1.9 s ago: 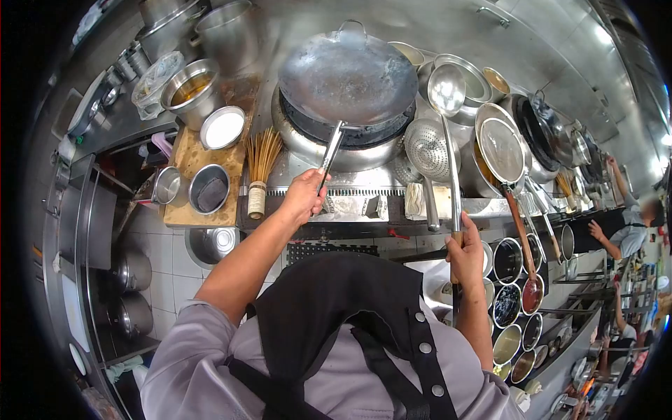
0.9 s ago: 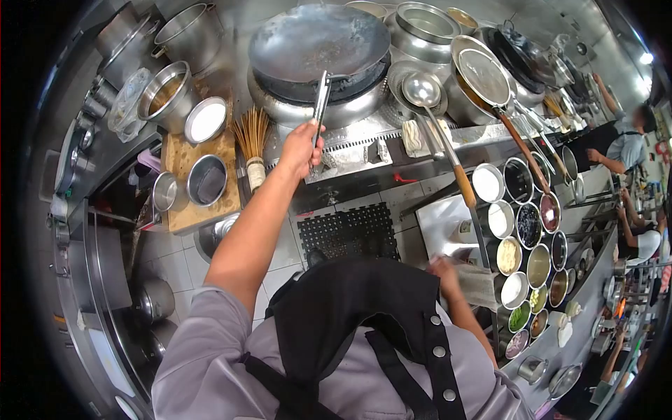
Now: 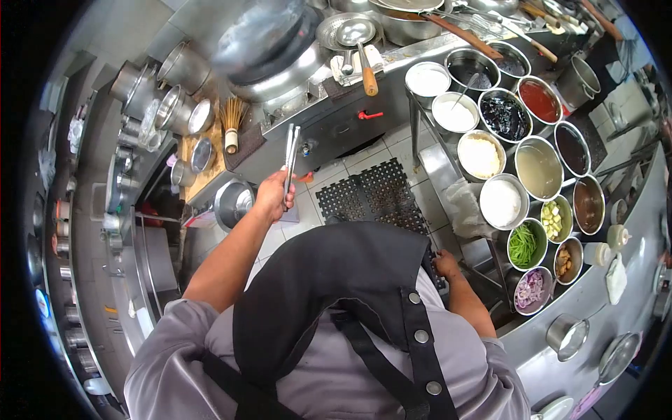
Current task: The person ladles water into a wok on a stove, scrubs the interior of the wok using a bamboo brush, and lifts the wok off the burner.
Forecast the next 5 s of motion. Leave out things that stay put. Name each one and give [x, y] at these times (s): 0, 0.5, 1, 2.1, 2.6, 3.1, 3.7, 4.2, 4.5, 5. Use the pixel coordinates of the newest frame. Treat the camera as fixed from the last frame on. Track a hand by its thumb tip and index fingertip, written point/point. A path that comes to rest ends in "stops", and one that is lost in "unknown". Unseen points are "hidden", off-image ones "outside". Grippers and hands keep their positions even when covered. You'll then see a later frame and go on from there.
large steel wok: [259, 34] [259, 34] [248, 33] stops
long steel ladle with wooden grip: [362, 55] [362, 55] [362, 55] outside outside outside outside outside [323, 9] [345, 15]
metal wok gripper tongs: [291, 161] [251, 76] [251, 71] [256, 70] [255, 70] [251, 71] [235, 81] [235, 80] [241, 73] [249, 71]
left hand: [285, 165]/[294, 175] [247, 73]/[256, 81] [247, 83]/[254, 86] [252, 86]/[259, 92] [250, 87]/[256, 92] [245, 87]/[250, 91] [231, 96]/[235, 101] [233, 95]/[239, 98] [237, 90]/[244, 92] [244, 86]/[252, 86]
right hand: [435, 257]/[437, 248] [436, 270]/[439, 264] [405, 113]/[398, 115] outside outside outside outside outside [318, 23]/[321, 12] [343, 41]/[348, 26]

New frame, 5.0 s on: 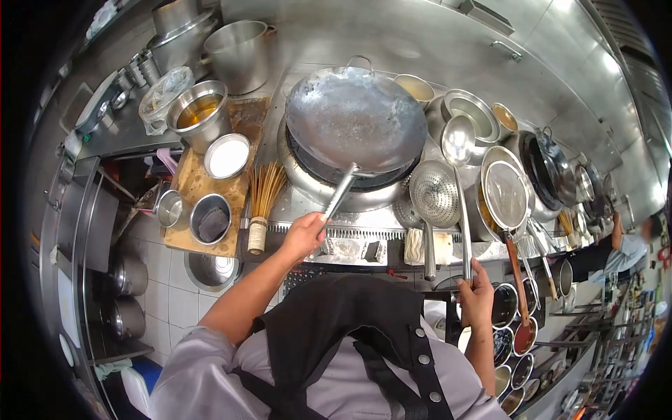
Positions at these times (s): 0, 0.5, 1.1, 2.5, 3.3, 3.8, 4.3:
large steel wok: [355, 121] [352, 123] [356, 146] [349, 153] [345, 157] [347, 146] [350, 141]
long steel ladle with wooden grip: [463, 208] [447, 214] [408, 272] [358, 250] [367, 253] [367, 241] [368, 232]
metal wok gripper tongs: [338, 196] [334, 193] [348, 203] [432, 319] [457, 339] [463, 327] [464, 317]
left hand: [323, 215]/[330, 220] [316, 212]/[321, 220] [329, 224]/[332, 234] [395, 329]/[399, 311] [423, 336]/[424, 321] [425, 323]/[428, 307] [427, 315]/[428, 299]
right hand: [461, 282]/[472, 260] [412, 316]/[424, 292] [391, 356]/[407, 337] [349, 342]/[369, 314] [369, 346]/[374, 321] [368, 336]/[373, 311] [368, 333]/[375, 307]

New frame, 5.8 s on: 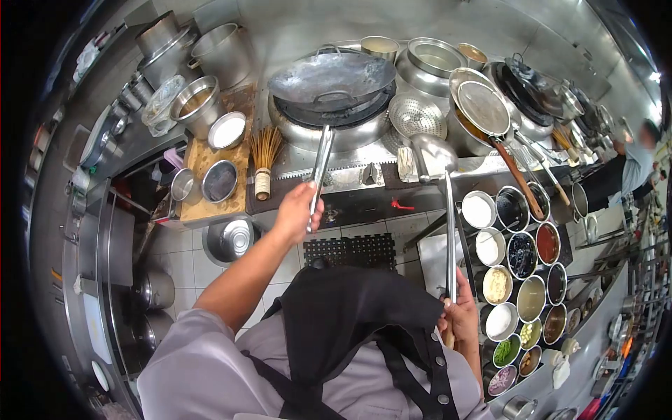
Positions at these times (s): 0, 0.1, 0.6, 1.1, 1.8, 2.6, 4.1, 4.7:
large steel wok: [331, 80] [331, 80] [321, 69] [322, 68] [341, 56] [334, 55] [331, 58] [330, 59]
long steel ladle with wooden grip: [450, 220] [452, 211] [440, 143] [423, 119] [434, 99] [427, 99] [429, 154] [430, 156]
metal wok gripper tongs: [320, 168] [320, 153] [323, 122] [330, 140] [331, 131] [324, 126] [324, 130] [327, 124]
left hand: [313, 182]/[322, 190] [312, 165]/[322, 173] [314, 139]/[322, 144] [320, 161]/[326, 170] [324, 149]/[333, 157] [319, 142]/[326, 150] stops
right hand: [443, 299]/[455, 267] [444, 291]/[457, 258] [430, 235]/[448, 198] [416, 188]/[422, 169] [438, 152]/[438, 138] [433, 149]/[434, 135] [427, 210]/[437, 193] [431, 216]/[435, 201]

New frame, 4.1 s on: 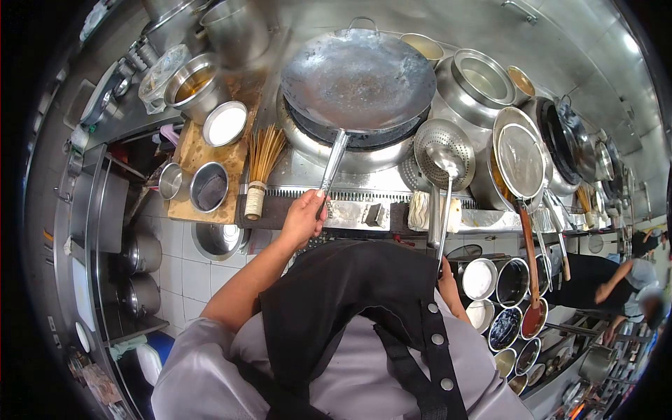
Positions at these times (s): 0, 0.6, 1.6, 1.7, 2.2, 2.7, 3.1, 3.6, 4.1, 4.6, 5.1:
large steel wok: [357, 80] [356, 80] [354, 70] [352, 69] [350, 70] [350, 70] [350, 69] [348, 69] stops
long steel ladle with wooden grip: [447, 208] [447, 207] [397, 109] [388, 130] [391, 127] [399, 114] [412, 131] [421, 131] [428, 107] [406, 104] [382, 128]
right hand: [427, 271]/[443, 252] [429, 274]/[439, 257] [439, 152]/[430, 129] [435, 153]/[423, 131] [434, 156]/[421, 134] [453, 150]/[437, 125] [468, 162]/[450, 134] [479, 165]/[460, 135] [489, 147]/[472, 117] [462, 143]/[450, 118] [428, 159]/[416, 134]

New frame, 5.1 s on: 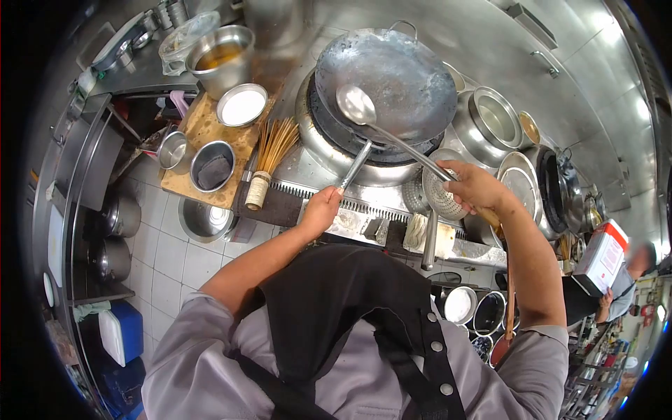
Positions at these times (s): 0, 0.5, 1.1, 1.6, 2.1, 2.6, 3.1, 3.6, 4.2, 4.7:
long steel ladle with wooden grip: [410, 150] [394, 139] [410, 152] [396, 149] [428, 168] [459, 229] [446, 246] [429, 177] [460, 136] [459, 149]
metal wok gripper tongs: [355, 168] [356, 168] [354, 167] [354, 167] [353, 167] [355, 172] [351, 172] [358, 168] [355, 167] [344, 155]
left hand: [341, 188]/[341, 198] [341, 187]/[340, 200] [341, 187]/[341, 199] [340, 187]/[341, 197] [340, 184]/[341, 197] [339, 192]/[343, 206] [334, 190]/[337, 203] [341, 188]/[342, 198] [340, 187]/[343, 200] [327, 174]/[326, 189]
right hand: [446, 189]/[438, 163] [423, 172]/[415, 150] [449, 193]/[437, 164] [442, 191]/[430, 160] [463, 210]/[454, 179] [445, 288]/[459, 267] [437, 296]/[452, 276] [421, 242]/[434, 220] [460, 190]/[469, 168] [467, 198]/[473, 177]

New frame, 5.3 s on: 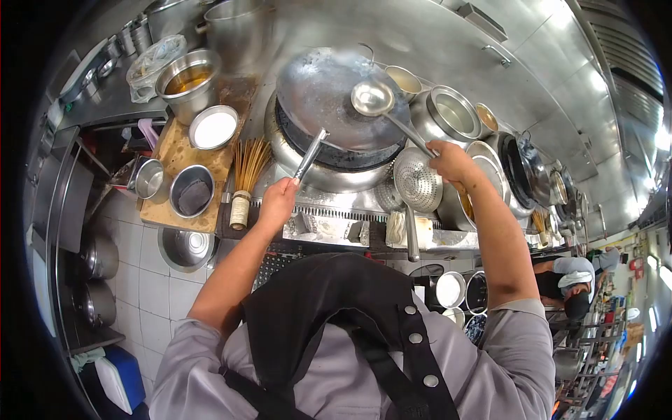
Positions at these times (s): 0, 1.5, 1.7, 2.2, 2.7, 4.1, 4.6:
long steel ladle with wooden grip: [410, 134] [410, 123] [412, 127] [414, 141] [416, 151] [418, 229] [418, 229]
metal wok gripper tongs: [309, 157] [311, 159] [313, 159] [313, 158] [312, 159] [238, 353] [280, 308]
left hand: [295, 178]/[295, 188] [296, 180]/[295, 189] [297, 180]/[295, 189] [298, 180]/[295, 190] [297, 179]/[293, 188] [237, 360]/[229, 365] [269, 325]/[267, 333]
right hand: [433, 166]/[429, 148] [432, 152]/[426, 133] [428, 153]/[425, 136] [435, 170]/[433, 151] [434, 181]/[432, 161] [375, 338]/[378, 335] [377, 364]/[371, 362]

